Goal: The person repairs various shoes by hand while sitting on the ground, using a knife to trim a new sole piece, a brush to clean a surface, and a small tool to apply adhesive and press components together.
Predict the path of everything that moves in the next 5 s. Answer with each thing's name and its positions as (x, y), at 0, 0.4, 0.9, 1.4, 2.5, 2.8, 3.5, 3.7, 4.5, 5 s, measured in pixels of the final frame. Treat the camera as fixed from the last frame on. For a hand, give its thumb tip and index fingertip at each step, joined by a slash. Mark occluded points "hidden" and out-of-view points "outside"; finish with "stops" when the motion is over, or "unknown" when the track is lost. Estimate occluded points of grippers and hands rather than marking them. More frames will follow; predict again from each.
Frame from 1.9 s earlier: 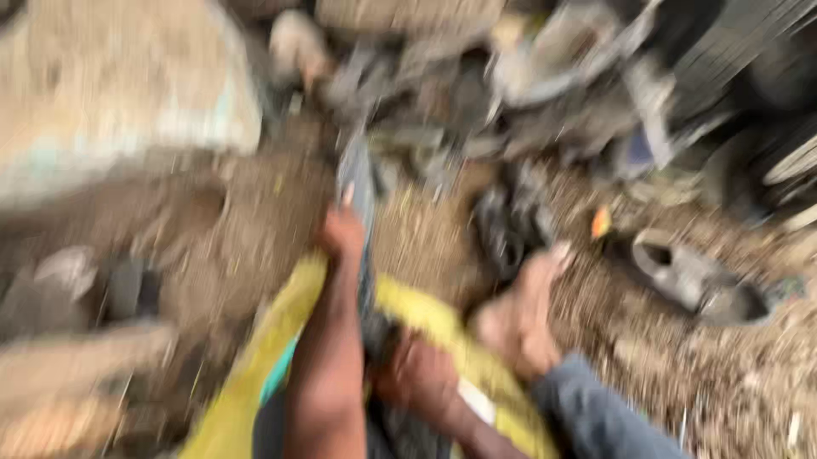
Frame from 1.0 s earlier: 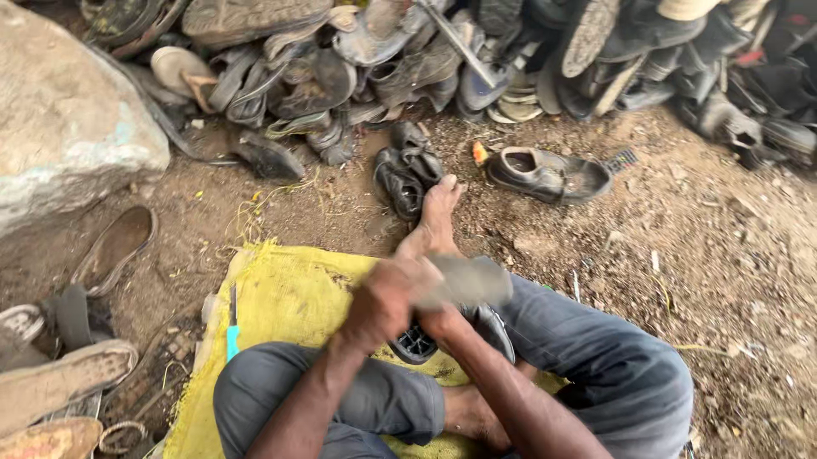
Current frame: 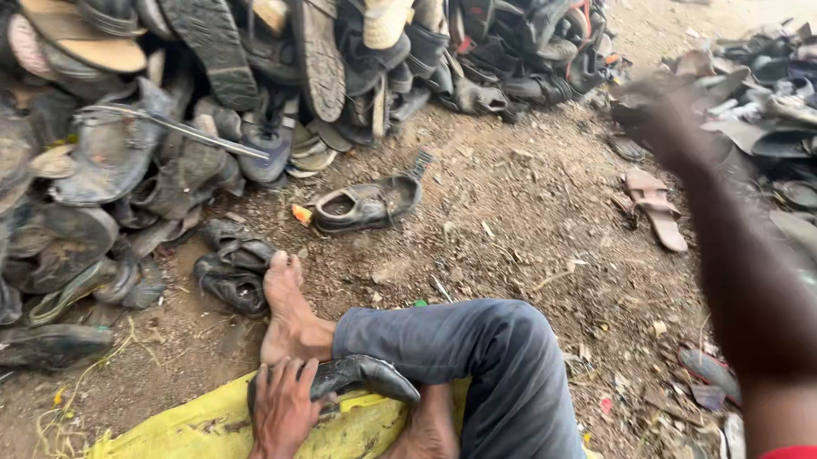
large black shoe sole: (338, 380) (332, 379) (525, 274) hidden hidden hidden hidden hidden hidden hidden
yellow-handled knife: hidden hidden (347, 403) (347, 403) (344, 415) (336, 401) (287, 399) (285, 400) (278, 403) (279, 419)
small black shoe: (231, 284) (231, 284) (231, 284) (231, 284) (236, 351) (263, 370) (248, 377) stops
left hand: (331, 403)/(311, 355) (321, 395)/(302, 379) (183, 397)/(200, 395) (222, 389)/(221, 392) (222, 410)/(221, 407) (246, 415)/(245, 433) (248, 422)/(244, 420) (249, 422)/(247, 422) (248, 411)/(235, 408) (257, 414)/(255, 413)
right hand: (631, 69)/(607, 85) (350, 371)/(341, 349) (506, 272)/(479, 248) (365, 375)/(346, 347) (333, 412)/(335, 411) (318, 408)/(310, 407) (289, 410)/(298, 409) (277, 407)/(288, 405) (279, 413)/(287, 411) (273, 430)/(277, 448)

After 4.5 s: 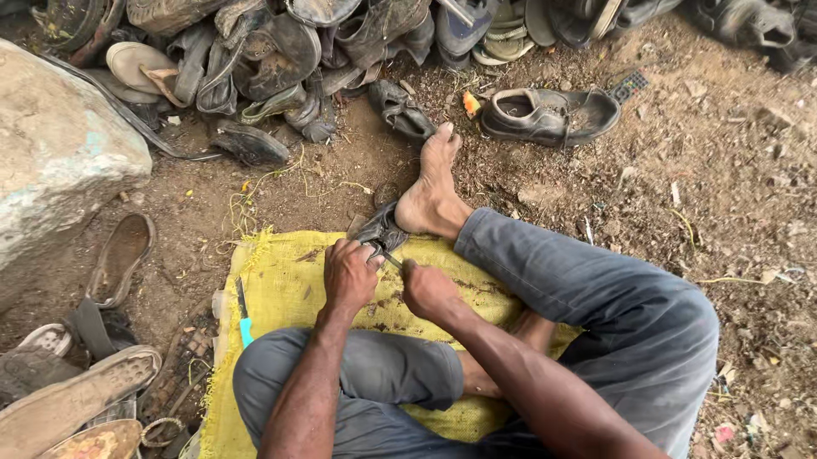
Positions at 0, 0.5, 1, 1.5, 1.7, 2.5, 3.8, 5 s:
yellow-handled knife: (400, 266) (395, 280) (397, 306) (452, 320) (466, 305) (459, 302) (460, 295) hidden
small black shoe: (379, 233) (382, 236) (396, 237) (428, 245) (438, 242) (446, 240) (389, 279) (409, 260)
left hand: (380, 259)/(371, 252) (386, 266)/(384, 264) (408, 262)/(402, 261) (465, 259)/(459, 263) (481, 251)/(475, 253) (463, 232)/(470, 236) (434, 255)/(423, 261) (405, 225)/(403, 235)
right hand: (403, 274)/(408, 276) (392, 285)/(389, 300) (392, 305)/(389, 316) (449, 305)/(440, 317) (463, 294)/(454, 305) (454, 294)/(450, 301) (442, 280)/(449, 294) (436, 297)/(435, 305)

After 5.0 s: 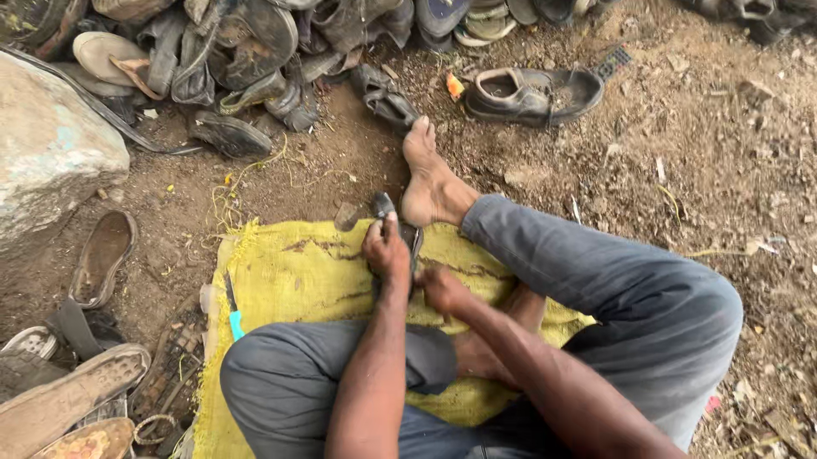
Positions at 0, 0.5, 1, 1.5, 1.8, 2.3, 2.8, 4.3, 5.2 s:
yellow-handled knife: hidden hidden (423, 314) (439, 297) (449, 287) (444, 330) (461, 316) (425, 319) hidden
small black shoe: (397, 249) (400, 259) (395, 256) (396, 249) (399, 250) (416, 251) (415, 259) (410, 254) (399, 267)
left hand: (391, 213)/(390, 224) (385, 216)/(391, 219) (369, 212)/(379, 220) (414, 249)/(399, 247) (414, 228)/(405, 235) (403, 222)/(414, 233) (415, 241)/(406, 236) (390, 252)/(381, 252) (395, 249)/(377, 262)
right hand: (426, 284)/(425, 292) (428, 268)/(426, 278) (422, 321)/(428, 326) (426, 302)/(424, 305) (431, 273)/(435, 282) (444, 331)/(445, 352) (455, 325)/(452, 337) (417, 315)/(414, 334) (408, 235)/(400, 240)

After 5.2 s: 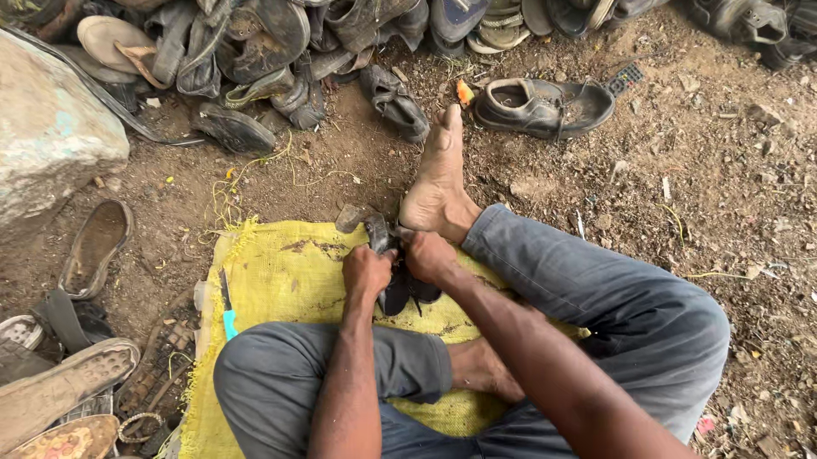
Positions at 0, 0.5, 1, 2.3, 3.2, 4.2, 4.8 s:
yellow-handled knife: hidden hidden (405, 271) (525, 269) (474, 266) (455, 260) (503, 108)
small black shoe: (400, 270) (398, 268) (410, 266) (417, 257) (417, 257) (402, 258) hidden
small black shoe upper piece: hidden hidden (376, 276) (312, 334) (398, 261) hidden hidden
dusty black lace-up shoe: (543, 107) (543, 107) (543, 107) (543, 107) (543, 107) (543, 107) (560, 103)
left hand: (397, 253)/(378, 264) (383, 256)/(364, 267) (384, 278)/(372, 285) (316, 338)/(294, 329) (402, 266)/(394, 255) (385, 266)/(382, 274) (346, 254)/(348, 258)
right hand: (411, 240)/(403, 244) (411, 269)/(412, 272) (416, 278)/(405, 271) (535, 287)/(522, 267) (479, 276)/(474, 255) (460, 273)/(457, 250) (508, 114)/(514, 102)

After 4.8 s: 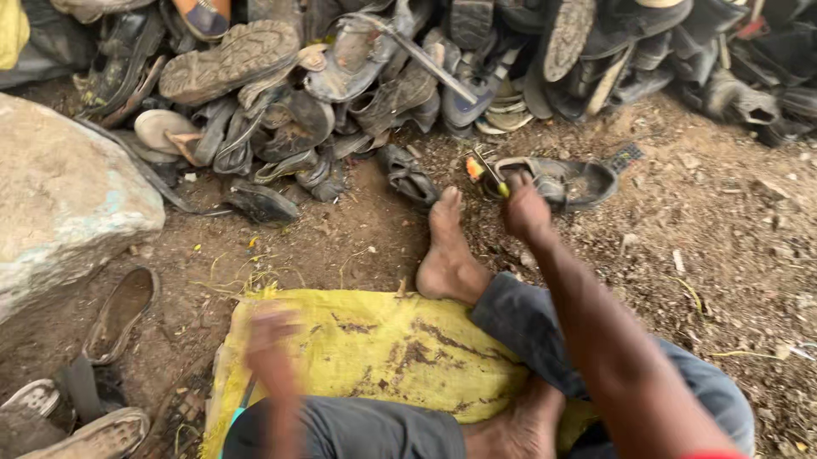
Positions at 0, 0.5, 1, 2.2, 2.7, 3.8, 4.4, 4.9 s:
yellow-handled knife: (500, 186) (479, 248) (454, 321) (421, 339) (414, 352) (393, 391) (469, 387) (465, 421)
dusty black lace-up shoe: (551, 184) (390, 272) (365, 321) (389, 301) (389, 306) (399, 318) (454, 324) (469, 324)
left hand: (353, 326)/(355, 330) (299, 312)/(298, 313) (380, 353)/(367, 354) (377, 324)/(380, 328) (378, 322)/(380, 319) (398, 337)/(393, 326) (494, 355)/(473, 354) (504, 327)/(486, 339)
right hand: (505, 192)/(510, 181) (395, 330)/(386, 320) (450, 327)/(447, 335) (425, 360)/(428, 351) (423, 357)/(419, 373) (391, 392)/(387, 396) (466, 392)/(463, 407) (465, 414)/(465, 425)

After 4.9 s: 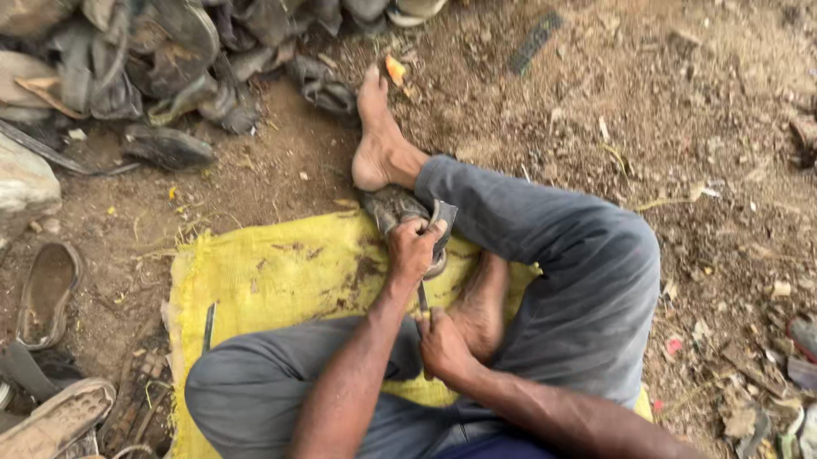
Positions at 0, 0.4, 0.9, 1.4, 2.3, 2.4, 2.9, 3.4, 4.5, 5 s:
yellow-handled knife: (425, 319) (421, 293) (416, 266) (389, 261) (373, 237) (369, 240) (378, 264) (387, 289) (386, 312) (374, 297)
dusty black lace-up shoe: (408, 224) (405, 228) (331, 276) (321, 263) (339, 244) (334, 250) (326, 240) (326, 238) (337, 228) (333, 237)
left hand: (447, 223)/(432, 239) (420, 261)/(419, 241) (391, 259)/(391, 262) (360, 217)/(358, 227) (332, 195)/(337, 205) (326, 196)/(332, 207) (298, 196)/(307, 193) (354, 219)/(334, 217) (313, 206)/(317, 206) (287, 215)/(293, 207)
right hand: (424, 313)/(426, 322) (419, 297)/(418, 304) (415, 272)/(425, 278) (392, 267)/(397, 272) (371, 240)/(377, 238) (365, 244)/(370, 232) (376, 291)/(384, 287) (386, 287)/(393, 297) (378, 304)/(379, 318) (370, 294)/(369, 310)

